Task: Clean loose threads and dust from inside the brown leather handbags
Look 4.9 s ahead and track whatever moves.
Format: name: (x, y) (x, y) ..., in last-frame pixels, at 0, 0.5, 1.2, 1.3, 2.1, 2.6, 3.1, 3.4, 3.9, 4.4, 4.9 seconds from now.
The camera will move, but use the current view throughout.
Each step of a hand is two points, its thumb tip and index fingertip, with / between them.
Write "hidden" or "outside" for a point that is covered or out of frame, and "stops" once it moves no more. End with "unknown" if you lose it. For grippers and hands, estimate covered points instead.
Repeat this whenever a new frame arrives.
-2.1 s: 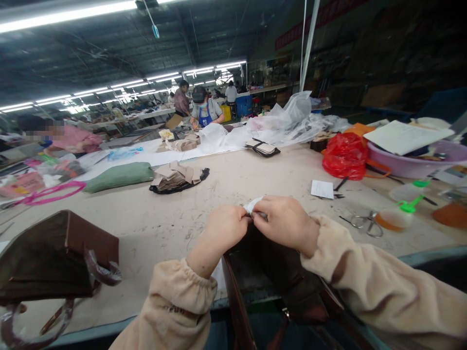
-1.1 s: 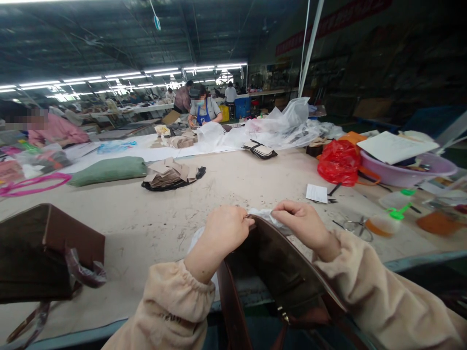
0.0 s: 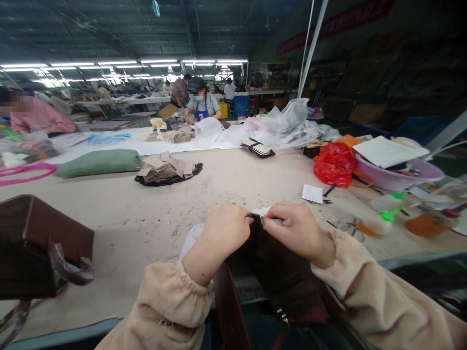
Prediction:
white wiping cloth: (261, 212) (267, 209) (250, 204) (265, 204) (254, 206) (259, 204) (278, 197) (256, 199) (278, 195) (291, 209) (284, 228)
left hand: (251, 217)/(244, 224) (251, 217)/(243, 225) (251, 217)/(242, 225) (251, 217)/(242, 225) (249, 217)/(243, 224) (254, 217)/(247, 223) (253, 217)/(246, 226) (252, 216)/(246, 223) (251, 215)/(248, 222) (254, 216)/(246, 224) (256, 231)/(266, 218)
right hand: (268, 220)/(268, 227) (276, 211)/(274, 215) (259, 203)/(258, 208) (272, 191)/(270, 196) (259, 216)/(258, 220) (264, 214)/(264, 220) (293, 189)/(294, 196) (266, 215)/(260, 208) (263, 220)/(264, 225) (301, 202)/(301, 203) (293, 215)/(288, 212)

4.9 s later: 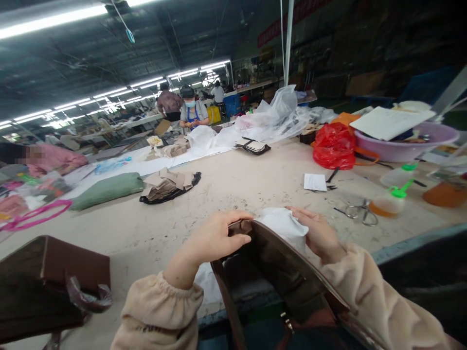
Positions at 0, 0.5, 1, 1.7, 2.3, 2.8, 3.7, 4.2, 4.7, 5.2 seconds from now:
brown leather handbag: (276, 284) (275, 297) (268, 304) (266, 311) (286, 300) (271, 285) (267, 285) (275, 281) stops
white wiping cloth: (285, 227) (279, 228) (269, 234) (271, 237) (282, 227) (288, 229) (265, 232) (267, 232) (281, 211) (264, 223)
left hand: (250, 238)/(259, 222) (229, 205)/(235, 217) (247, 224)/(246, 221) (243, 212)/(250, 210) (221, 255)/(242, 255) (221, 253)/(233, 255) (233, 248)/(239, 256) (239, 246)/(242, 255) stops
right hand: (291, 212)/(287, 209) (287, 215)/(285, 216) (276, 219)/(271, 220) (279, 219)/(275, 221) (291, 215)/(291, 220) (292, 223)/(285, 220) (254, 220)/(255, 221) (254, 214)/(261, 220) (275, 191)/(270, 196) (255, 219)/(248, 215)

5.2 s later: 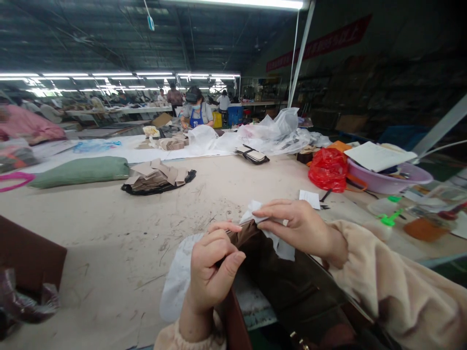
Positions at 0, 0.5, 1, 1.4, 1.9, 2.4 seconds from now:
white wiping cloth: (270, 229) (256, 212) (269, 213) (265, 216) (260, 214) (264, 215)
right hand: (261, 223)/(252, 218) (261, 224)/(261, 228) (268, 200)/(269, 209) (264, 208)/(260, 210) (262, 214)/(263, 217) (263, 202)/(262, 207)

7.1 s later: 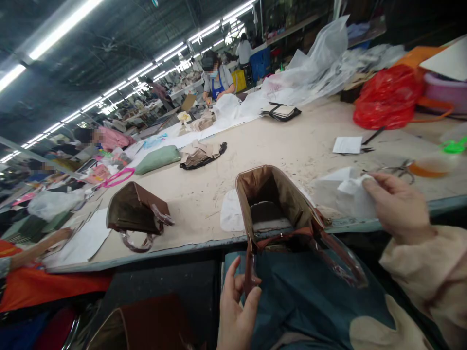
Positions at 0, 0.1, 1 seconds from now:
brown leather handbag: (277, 214) (277, 212) (258, 222)
white wiping cloth: (344, 192) (349, 210) (289, 256)
left hand: (256, 285)/(239, 260) (262, 287)/(256, 273) (284, 271)/(271, 255)
right hand: (364, 180)/(361, 177) (367, 202)/(361, 198) (295, 259)/(281, 258)

